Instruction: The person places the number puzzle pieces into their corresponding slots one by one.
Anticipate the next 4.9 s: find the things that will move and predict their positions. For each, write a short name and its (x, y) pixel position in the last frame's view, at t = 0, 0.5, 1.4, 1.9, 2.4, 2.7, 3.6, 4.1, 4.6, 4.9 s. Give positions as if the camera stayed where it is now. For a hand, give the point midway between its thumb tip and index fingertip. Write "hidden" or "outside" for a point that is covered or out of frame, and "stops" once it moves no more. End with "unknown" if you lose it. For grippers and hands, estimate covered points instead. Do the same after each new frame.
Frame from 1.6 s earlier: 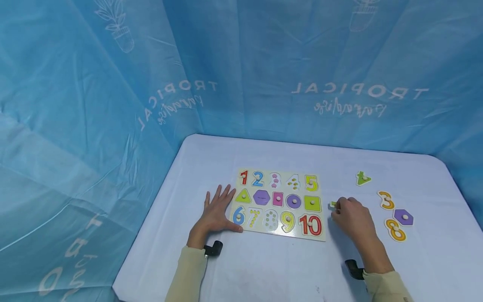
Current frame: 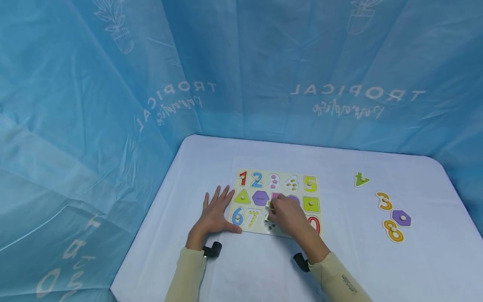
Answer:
green number 7 puzzle piece: (269, 208) (253, 215) stops
right hand: (272, 213) (254, 217) (265, 215) (301, 204) (339, 202) (361, 199) (385, 204) (391, 203) (389, 203) (381, 203)

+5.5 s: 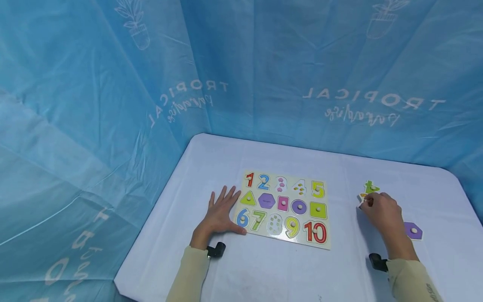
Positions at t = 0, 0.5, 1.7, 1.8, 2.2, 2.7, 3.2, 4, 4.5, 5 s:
orange number 3 puzzle piece: (365, 200) (337, 192) (290, 184) (289, 183) (281, 183) stops
right hand: (367, 205) (340, 195) (293, 186) (290, 185) (284, 185) (282, 185) (281, 184) (300, 187) (318, 194) (339, 205)

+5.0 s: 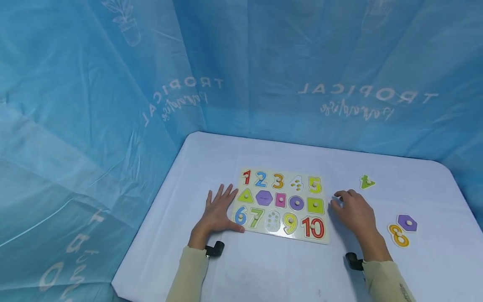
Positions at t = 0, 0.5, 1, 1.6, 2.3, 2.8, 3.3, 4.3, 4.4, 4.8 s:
orange number 8 puzzle piece: (398, 235) (398, 235) (398, 234) (398, 233) (371, 224) (340, 219) (314, 216) (273, 218) stops
right hand: (336, 200) (359, 210) (383, 218) (401, 236) (375, 227) (342, 220) (315, 217) (274, 218) stops

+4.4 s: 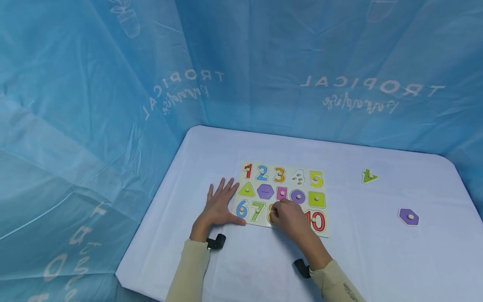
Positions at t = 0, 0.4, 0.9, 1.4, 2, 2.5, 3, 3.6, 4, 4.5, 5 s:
purple hexagon puzzle piece: (409, 216) (409, 216) (409, 216) (409, 216) (409, 216) (408, 215) (407, 214) (397, 211) (381, 206) (362, 199) (331, 195)
right hand: (275, 213) (275, 214) (279, 209) (315, 202) (353, 205) (401, 212) (411, 219) (403, 216) (385, 211) (365, 203) (333, 197)

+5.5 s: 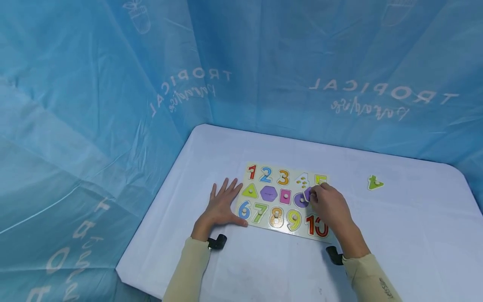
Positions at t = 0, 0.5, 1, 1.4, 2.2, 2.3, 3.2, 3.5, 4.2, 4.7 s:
purple hexagon puzzle piece: (310, 194) (290, 192) (270, 192) stops
right hand: (312, 196) (291, 193) (272, 192) (267, 193) (268, 193) (268, 193) (279, 186) (305, 184) (370, 180) (375, 183)

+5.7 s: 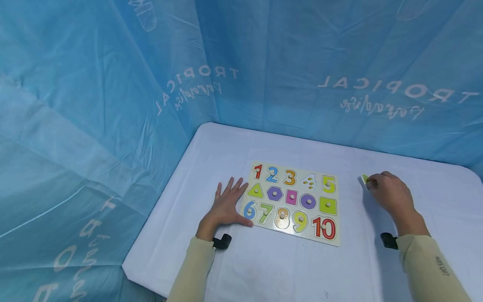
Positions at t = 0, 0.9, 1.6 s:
green number 4 puzzle piece: (368, 180) (322, 182) hidden
right hand: (371, 186) (323, 183) unknown

